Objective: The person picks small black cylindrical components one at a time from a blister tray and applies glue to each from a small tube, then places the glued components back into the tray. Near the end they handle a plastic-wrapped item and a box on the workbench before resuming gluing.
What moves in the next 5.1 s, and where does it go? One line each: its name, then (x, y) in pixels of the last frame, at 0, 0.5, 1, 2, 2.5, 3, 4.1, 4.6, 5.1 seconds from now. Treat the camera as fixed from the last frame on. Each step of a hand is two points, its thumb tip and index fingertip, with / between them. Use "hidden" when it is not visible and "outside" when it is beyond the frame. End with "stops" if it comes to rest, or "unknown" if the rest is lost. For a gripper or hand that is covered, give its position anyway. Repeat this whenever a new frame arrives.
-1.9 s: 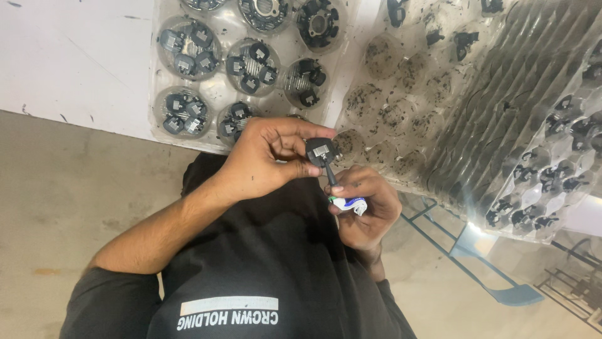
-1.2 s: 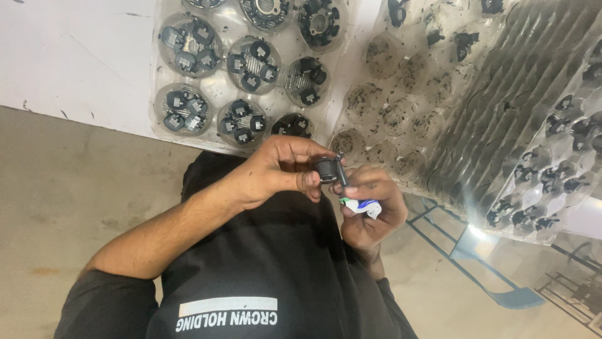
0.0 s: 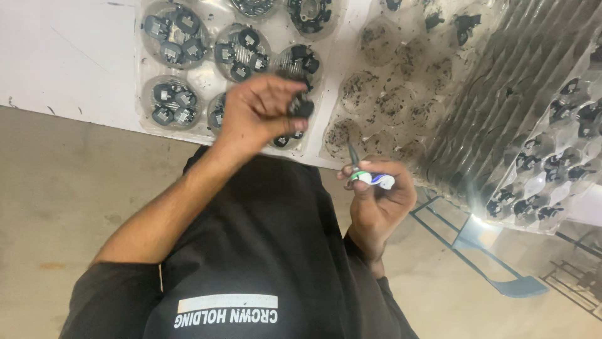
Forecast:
small glue tube with dark nozzle: (369, 178) (387, 171) (386, 145) (350, 129) (355, 140) (354, 137) (355, 140) (355, 155) (355, 156)
black cylindrical component: (301, 106) (274, 73) (279, 79) stops
left hand: (302, 125)/(301, 93) (272, 83)/(262, 63) (344, 137)/(352, 127) (350, 124)/(344, 122) (357, 135)/(352, 135) (352, 136)/(345, 131) (354, 135)/(348, 128) (344, 136)/(343, 134) (357, 145)/(354, 135)
right hand: (358, 176)/(365, 167) (393, 181)/(388, 159) (392, 162)/(395, 138) (352, 136)/(357, 118) (349, 143)/(349, 136) (350, 132)/(346, 129) (357, 129)/(353, 129) (356, 162)/(364, 162) (348, 165)/(360, 164)

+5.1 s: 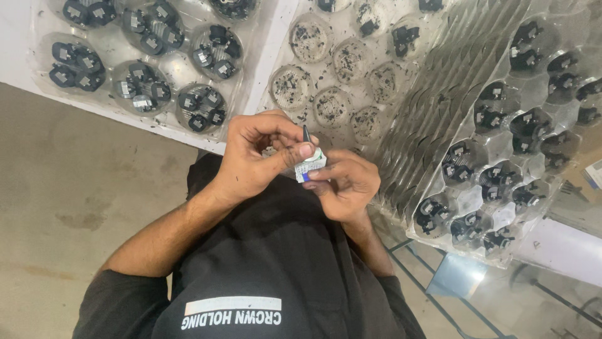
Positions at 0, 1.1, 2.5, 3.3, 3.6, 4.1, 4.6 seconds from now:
small glue tube with dark nozzle: (309, 164) (319, 175) (318, 147) (348, 135) (340, 137) (344, 154) (317, 175)
black cylindrical component: hidden hidden hidden hidden (254, 68) (264, 76) (253, 107)
left hand: (308, 150)/(307, 141) (310, 161)/(311, 159) (310, 139)/(306, 139) (251, 70)/(250, 68) (257, 75)/(248, 63) (269, 87)/(260, 68) (260, 130)/(253, 84)
right hand: (307, 176)/(316, 174) (305, 196)/(325, 175) (325, 148)/(322, 142) (353, 140)/(354, 121) (343, 138)/(346, 127) (340, 154)/(349, 142) (307, 177)/(316, 164)

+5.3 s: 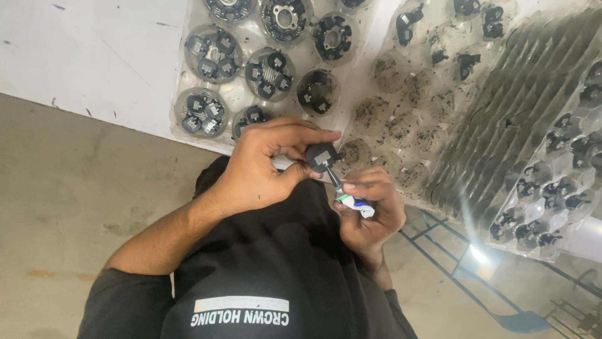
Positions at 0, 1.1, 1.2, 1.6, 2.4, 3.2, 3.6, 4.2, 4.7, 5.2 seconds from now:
small glue tube with dark nozzle: (352, 202) (344, 205) (345, 205) (365, 204) (351, 222) (367, 215) (366, 218) (357, 219) (433, 196) (394, 210)
black cylindrical component: (321, 156) (316, 154) (318, 153) (327, 165) (326, 171) (332, 180) (333, 183) (328, 183) (292, 83) (312, 93)
left hand: (304, 163)/(333, 136) (307, 171)/(325, 135) (313, 173)/(328, 135) (320, 183)/(333, 147) (328, 192)/(334, 153) (322, 195)/(337, 165) (324, 197)/(339, 172) (316, 186)/(341, 176) (294, 95)/(291, 69) (318, 109)/(306, 95)
right hand: (338, 191)/(349, 187) (321, 194)/(338, 193) (325, 192)/(341, 192) (348, 194)/(367, 191) (329, 210)/(347, 209) (350, 204)/(366, 201) (349, 201)/(365, 205) (343, 206)/(357, 206) (434, 195)/(441, 190) (380, 200)/(396, 201)

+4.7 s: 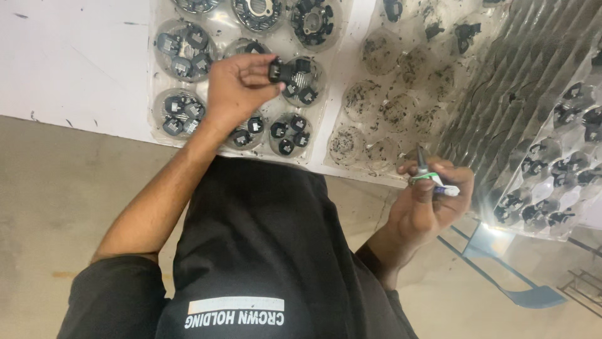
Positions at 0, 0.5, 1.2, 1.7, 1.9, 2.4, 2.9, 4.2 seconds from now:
small glue tube with dark nozzle: (433, 182) (392, 198) (376, 192) (384, 181) (383, 184) (351, 188) (350, 199) (345, 208)
black cylindrical component: (279, 72) (305, 79) hidden hidden hidden hidden hidden hidden
black cylindrical component: hidden hidden hidden (297, 51) (285, 65) (292, 126) (315, 148) (318, 151)
left hand: (283, 84)/(278, 57) (312, 96)/(299, 82) (283, 64)/(302, 59) (294, 58)/(302, 42) (293, 83)/(277, 52) (296, 143)/(311, 98) (300, 157)/(324, 128) (309, 170)/(329, 132)
right hand: (432, 180)/(441, 174) (377, 189)/(394, 189) (360, 185)/(377, 182) (370, 179)/(377, 169) (378, 184)/(375, 172) (340, 184)/(336, 176) (337, 191)/(333, 190) (336, 198)/(328, 193)

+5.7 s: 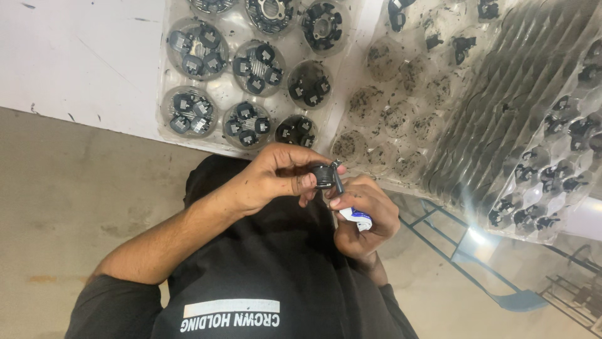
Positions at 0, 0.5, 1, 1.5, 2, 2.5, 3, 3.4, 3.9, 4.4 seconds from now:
small glue tube with dark nozzle: (353, 215) (359, 193) (365, 202) (364, 207) (365, 211) (394, 235) (418, 282) (422, 285) (459, 257) (464, 242)
black cylindrical component: (324, 176) (321, 141) (322, 69) (322, 77) (329, 71) (329, 71) hidden hidden hidden hidden
left hand: (314, 181)/(337, 169) (315, 160)/(317, 137) (290, 73)/(299, 68) (287, 71)/(284, 71) (280, 80)/(299, 60) (302, 121)/(309, 101) (394, 177)/(409, 166) (423, 160)/(440, 154) outside outside
right hand: (341, 204)/(337, 198) (345, 186)/(344, 182) (355, 197)/(352, 189) (353, 202)/(352, 194) (356, 205)/(355, 198) (388, 230)/(387, 221) (414, 277)/(415, 270) (420, 281)/(419, 274) (455, 254)/(455, 246) (459, 239)/(458, 230)

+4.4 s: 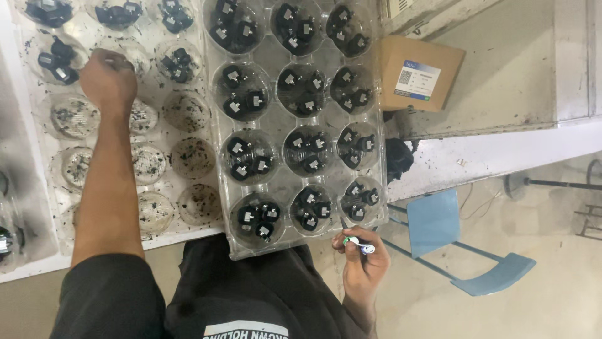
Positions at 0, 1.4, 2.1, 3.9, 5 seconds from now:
small glue tube with dark nozzle: (357, 244) (353, 223) (357, 230) (373, 224) (355, 244)
black cylindrical component: hidden (308, 197) (309, 197) (267, 139) hidden
left hand: (123, 55)/(122, 49) (305, 214)/(310, 179) (310, 215)/(313, 179) (272, 157)/(264, 125) unknown
right hand: (349, 243)/(349, 233) (348, 226)/(335, 223) (347, 232)/(337, 228) (351, 221)/(351, 216) (344, 244)/(342, 237)

